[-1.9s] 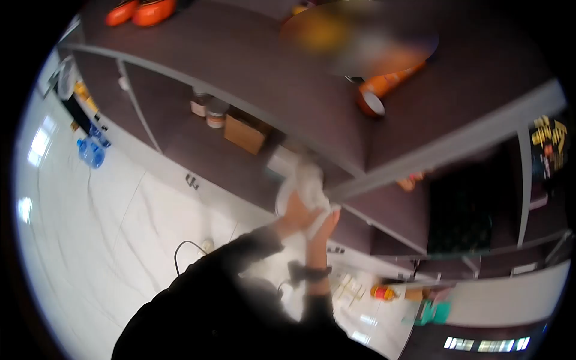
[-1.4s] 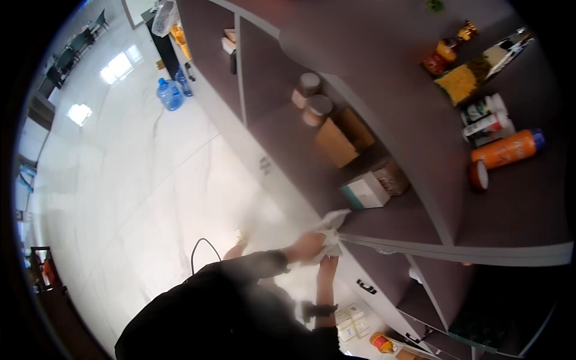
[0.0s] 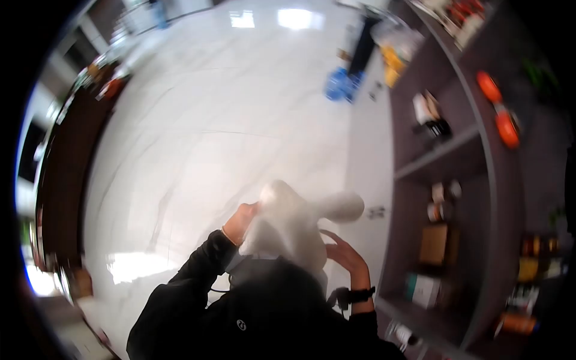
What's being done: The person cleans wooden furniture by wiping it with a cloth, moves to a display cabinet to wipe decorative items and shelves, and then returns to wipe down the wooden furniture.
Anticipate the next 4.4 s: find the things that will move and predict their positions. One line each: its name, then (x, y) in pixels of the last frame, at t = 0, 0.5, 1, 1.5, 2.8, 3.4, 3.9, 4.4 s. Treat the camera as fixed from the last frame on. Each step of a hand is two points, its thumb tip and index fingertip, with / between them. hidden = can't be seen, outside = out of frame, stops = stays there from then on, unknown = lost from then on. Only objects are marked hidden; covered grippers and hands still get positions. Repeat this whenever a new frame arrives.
white cleaning cloth: (292, 225) (201, 262) (119, 268) (99, 250) (55, 215) (54, 197) (47, 199) (41, 191)
left hand: (266, 211)/(275, 206) (151, 257)/(164, 252) (101, 276)/(100, 268) (89, 270)/(89, 268) (54, 219)/(54, 220) (48, 209)/(48, 208) (44, 211)/(44, 211) (40, 203)/(39, 203)
right hand: (331, 246)/(319, 233) (266, 246)/(262, 227) (137, 234)/(137, 226) (108, 220)/(108, 216) (54, 209)/(55, 208) (59, 181)/(60, 180) (50, 185)/(51, 186) (44, 180)/(45, 180)

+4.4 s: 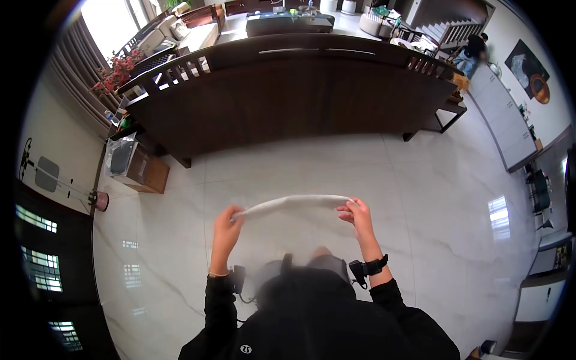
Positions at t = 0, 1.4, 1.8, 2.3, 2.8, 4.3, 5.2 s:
white cleaning cloth: (297, 202) (305, 7) (284, 22) (289, 23) (296, 24) (360, 32) (249, 31)
left hand: (242, 219)/(242, 215) (273, 23)/(273, 23) (273, 18)/(271, 16) (285, 22)/(280, 23) (286, 29)/(288, 24) (355, 32)/(353, 30) (245, 37)/(244, 25)
right hand: (348, 204)/(346, 202) outside (290, 19)/(295, 25) (296, 20)/(296, 21) (304, 21)/(302, 19) (361, 25)/(364, 31) (257, 34)/(256, 30)

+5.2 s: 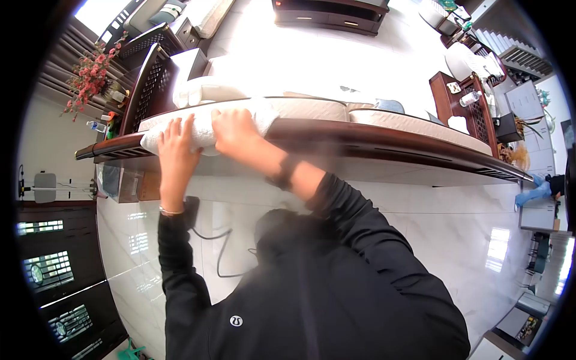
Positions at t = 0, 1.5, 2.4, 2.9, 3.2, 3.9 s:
white cleaning cloth: (205, 129) (426, 137) (206, 136) (144, 135) (119, 136) (82, 149)
left hand: (198, 148)/(190, 115) (416, 141)/(420, 126) (194, 139)/(190, 130) (140, 140)/(136, 131) (117, 142)/(115, 131) (81, 154)/(79, 144)
right hand: (223, 139)/(222, 122) (438, 155)/(432, 130) (223, 141)/(225, 129) (153, 137)/(151, 126) (125, 138)/(123, 128) (88, 152)/(85, 144)

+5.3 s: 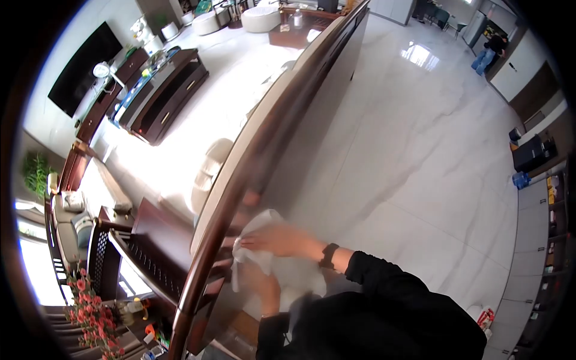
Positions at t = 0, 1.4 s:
white cleaning cloth: (252, 254) (337, 74)
left hand: (265, 272)/(246, 259) (341, 89)/(334, 76)
right hand: (263, 248)/(245, 245) (344, 73)/(336, 62)

